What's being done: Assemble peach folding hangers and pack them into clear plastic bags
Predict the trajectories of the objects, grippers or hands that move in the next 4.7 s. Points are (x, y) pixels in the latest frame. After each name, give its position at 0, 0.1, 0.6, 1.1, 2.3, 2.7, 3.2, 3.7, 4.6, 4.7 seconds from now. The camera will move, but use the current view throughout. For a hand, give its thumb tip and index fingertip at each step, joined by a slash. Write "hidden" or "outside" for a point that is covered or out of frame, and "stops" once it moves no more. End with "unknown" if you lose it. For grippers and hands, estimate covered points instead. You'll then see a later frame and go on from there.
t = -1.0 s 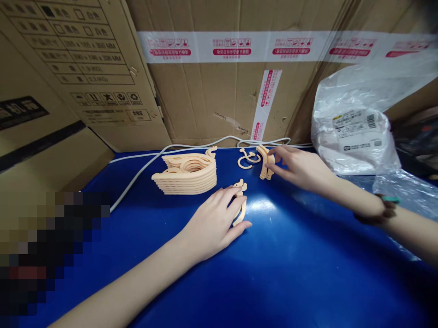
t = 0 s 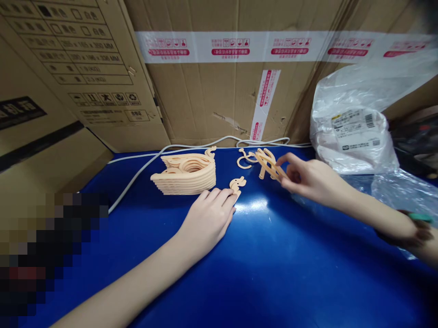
peach hanger hook: (250, 157) (250, 157) (250, 157) (249, 155) (255, 142) (265, 200) (266, 211) (259, 195) (270, 196) (269, 197)
peach hanger arm: (266, 165) (268, 183) (270, 199) (270, 199) (270, 199) (270, 199) (270, 199) (270, 199) (272, 237) (267, 245)
peach hanger arm: (271, 162) (274, 179) (273, 196) (262, 192) stops
left hand: (234, 207)/(238, 196) (234, 205)/(237, 195) (235, 206)/(237, 194) (235, 207)/(237, 195) (236, 207)/(237, 196) (249, 216)/(248, 200) (262, 236)/(249, 230) (249, 219)/(240, 216) (250, 222)/(247, 219) (250, 223)/(248, 218)
right hand: (280, 179)/(278, 170) (284, 196)/(278, 186) (282, 212)/(282, 210) (256, 168)/(256, 166) (265, 142)/(262, 141) (265, 194)/(268, 195) (268, 202)/(270, 209) (262, 219)/(243, 202) (270, 198)/(257, 196) (269, 198)/(256, 198)

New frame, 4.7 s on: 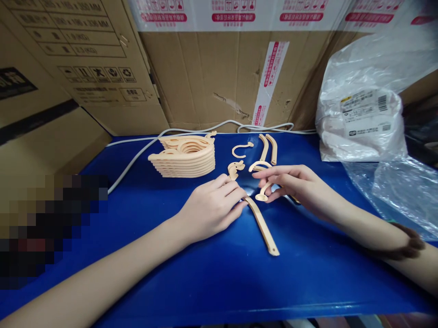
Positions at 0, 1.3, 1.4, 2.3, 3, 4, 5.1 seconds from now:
peach hanger hook: (267, 176) (270, 171) (269, 171) (265, 166) (266, 164) (265, 166) (265, 168)
peach hanger arm: (262, 225) (241, 205) (241, 204) (242, 193) (242, 191) stops
left hand: (247, 203)/(245, 200) (241, 208)/(247, 203) (241, 209)/(247, 203) (233, 200)/(243, 191) (242, 197)/(237, 197) (241, 197)/(243, 190) (235, 193)/(242, 182)
right hand: (267, 179)/(254, 179) (267, 172)/(262, 165) (267, 170)/(262, 166) (265, 173)/(270, 171) (263, 179)/(259, 175) (263, 180)/(256, 173) (260, 185)/(256, 182)

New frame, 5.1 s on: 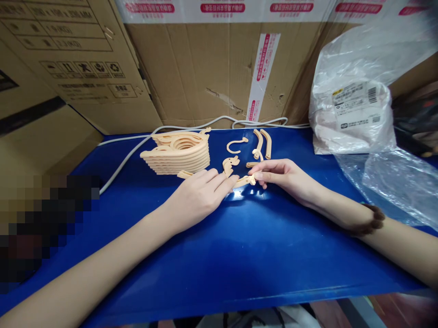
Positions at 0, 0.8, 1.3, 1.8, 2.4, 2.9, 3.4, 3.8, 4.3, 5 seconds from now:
peach hanger hook: (258, 162) (259, 163) (259, 163) (261, 161) (263, 163) (263, 164) (245, 157) (236, 164) (227, 156) (235, 160)
peach hanger arm: (237, 183) (239, 185) (239, 188) (238, 188) (238, 191) (236, 191) (224, 195) (216, 208) (211, 199) (210, 209)
peach hanger arm: (250, 165) (250, 165) (250, 165) (250, 165) (250, 165) (250, 165) (250, 165) (263, 166) (255, 175) (249, 191)
left hand: (228, 187)/(236, 177) (226, 189)/(233, 181) (229, 190)/(233, 184) (229, 191)/(231, 187) (226, 191)/(232, 187) (227, 192)/(229, 186) (234, 194)/(239, 188) (236, 186)/(235, 192) (234, 178)/(230, 181) (238, 183)/(239, 184)
right hand: (254, 178)/(249, 176) (252, 179)/(249, 179) (250, 179)/(247, 179) (253, 176)/(247, 179) (252, 179)/(251, 184) (252, 182)/(249, 187) (256, 181)/(240, 176) (261, 168)/(262, 162) (255, 175)/(258, 177) (248, 199)/(256, 198)

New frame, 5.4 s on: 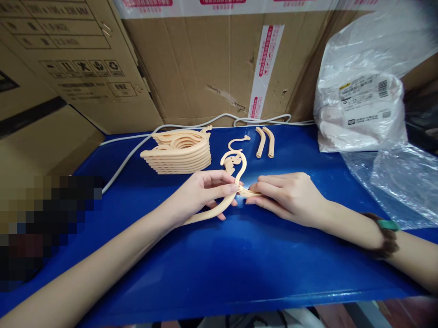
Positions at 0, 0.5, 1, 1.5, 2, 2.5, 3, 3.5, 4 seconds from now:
left hand: (241, 189)/(240, 190) (244, 194)/(240, 196) (243, 191)/(238, 194) (241, 189)/(237, 192) (241, 197)/(242, 197) (242, 197)/(237, 200) (242, 194)/(238, 198) (241, 191)/(242, 193) (243, 193)/(243, 197)
right hand: (249, 200)/(253, 196) (249, 202)/(257, 199) (249, 202)/(253, 198) (250, 202)/(252, 198) (251, 206)/(250, 200) (250, 208)/(246, 202) (249, 202)/(256, 204) (249, 201)/(259, 206) (247, 201)/(259, 207)

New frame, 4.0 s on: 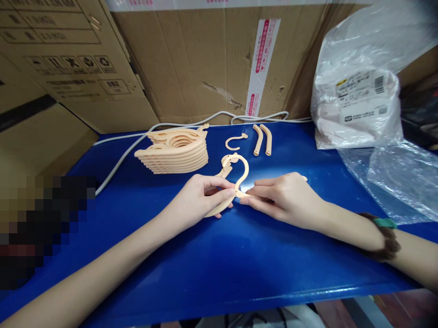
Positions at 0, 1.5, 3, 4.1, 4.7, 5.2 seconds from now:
peach hanger hook: (242, 166) (257, 156) (257, 165) (257, 173) (260, 164) (258, 166)
peach hanger arm: (217, 210) (248, 193) (246, 200) (243, 196) (245, 187) (247, 192)
peach hanger arm: (245, 195) (255, 142) (258, 158) (266, 163) (268, 151) (265, 153)
peach hanger end piece with notch: (226, 167) (226, 167) (216, 183) (217, 181) (226, 188) (227, 194)
left hand: (240, 192)/(240, 195) (232, 193)/(238, 189) (223, 185)/(217, 173) (226, 176)/(222, 185) (230, 186)/(224, 199) (236, 195)/(226, 197)
right hand: (245, 200)/(257, 206) (267, 163)/(266, 164) (249, 200)/(251, 192) (251, 201)/(253, 200) (252, 193)/(243, 185) (251, 198)/(240, 187)

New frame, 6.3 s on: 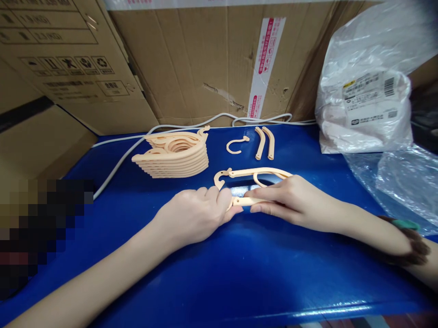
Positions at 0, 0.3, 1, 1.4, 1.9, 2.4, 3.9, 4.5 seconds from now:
peach hanger hook: (257, 179) (258, 177) (257, 171) (256, 173) (258, 175) (259, 174) (255, 195) (260, 187)
peach hanger arm: (250, 201) (251, 202) (249, 202) (252, 201) (254, 203) (255, 206) (243, 233) (243, 217)
peach hanger arm: (267, 170) (267, 169) (265, 161) (264, 165) (264, 169) (265, 169) (263, 181) (265, 173)
peach hanger end piece with notch: (229, 204) (230, 205) (226, 208) (230, 208) hidden hidden (219, 194) (213, 195)
left hand: (238, 208)/(216, 207) (237, 206)/(218, 208) (233, 206)/(216, 211) (236, 207)/(221, 210) (242, 210)/(225, 213) (241, 215)/(224, 218) (233, 202)/(229, 190) (227, 188)/(222, 190)
right hand: (255, 209)/(243, 207) (254, 209)/(244, 208) (255, 209)/(241, 202) (251, 210)/(240, 201) (244, 210)/(246, 208) (243, 216)/(245, 212) (245, 239)/(248, 232) (249, 220)/(241, 211)

